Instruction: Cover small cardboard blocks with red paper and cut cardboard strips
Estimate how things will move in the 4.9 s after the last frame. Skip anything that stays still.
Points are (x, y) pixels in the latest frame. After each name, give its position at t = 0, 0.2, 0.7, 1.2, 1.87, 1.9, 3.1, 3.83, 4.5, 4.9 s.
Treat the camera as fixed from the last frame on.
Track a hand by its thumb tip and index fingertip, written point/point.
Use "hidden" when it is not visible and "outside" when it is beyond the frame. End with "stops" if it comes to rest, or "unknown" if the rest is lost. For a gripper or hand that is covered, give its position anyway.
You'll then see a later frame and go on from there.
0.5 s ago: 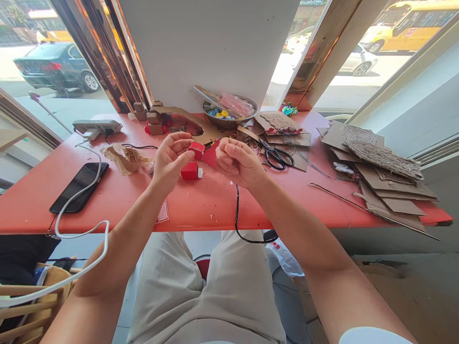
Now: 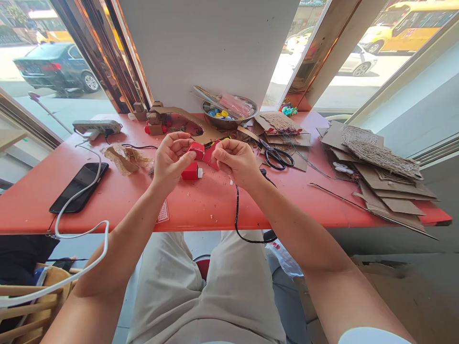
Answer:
small block covered in red paper: (197, 150) (197, 151) (198, 151) (199, 152) (205, 158) (205, 158) (202, 156) (190, 145) (193, 146) (193, 147)
left hand: (196, 153)/(185, 139) (197, 154)/(185, 139) (198, 155)/(187, 141) (200, 158)/(188, 141) (205, 166)/(198, 147) (205, 166)/(198, 147) (200, 164)/(196, 147) (187, 149)/(176, 135) (191, 151)/(180, 137) (191, 152)/(180, 138)
right hand: (212, 148)/(217, 156) (209, 149)/(214, 156) (220, 130)/(228, 152) (212, 145)/(214, 150) (204, 148)/(213, 154) (204, 148)/(213, 154) (208, 143)/(216, 148) (226, 135)/(226, 149) (219, 145)/(227, 151) (222, 143)/(223, 151)

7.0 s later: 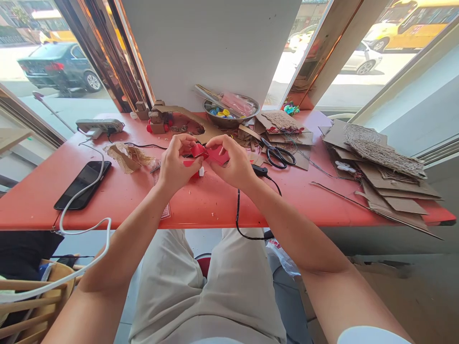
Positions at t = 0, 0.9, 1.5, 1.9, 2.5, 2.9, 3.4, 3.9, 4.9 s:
small block covered in red paper: (199, 151) (211, 149) (204, 149) (199, 148) (188, 157) (191, 159) stops
left hand: (199, 158)/(194, 141) (203, 152)/(193, 143) (206, 153)/(193, 140) (203, 151)/(193, 137) (190, 162)/(183, 144) (193, 165)/(189, 148) stops
right hand: (200, 157)/(203, 150) (202, 152)/(208, 145) (200, 155)/(203, 150) (206, 155)/(199, 154) (210, 155)/(207, 156) (209, 158)/(206, 159) (198, 166)/(198, 157) (192, 171)/(192, 155) (198, 163)/(196, 144)

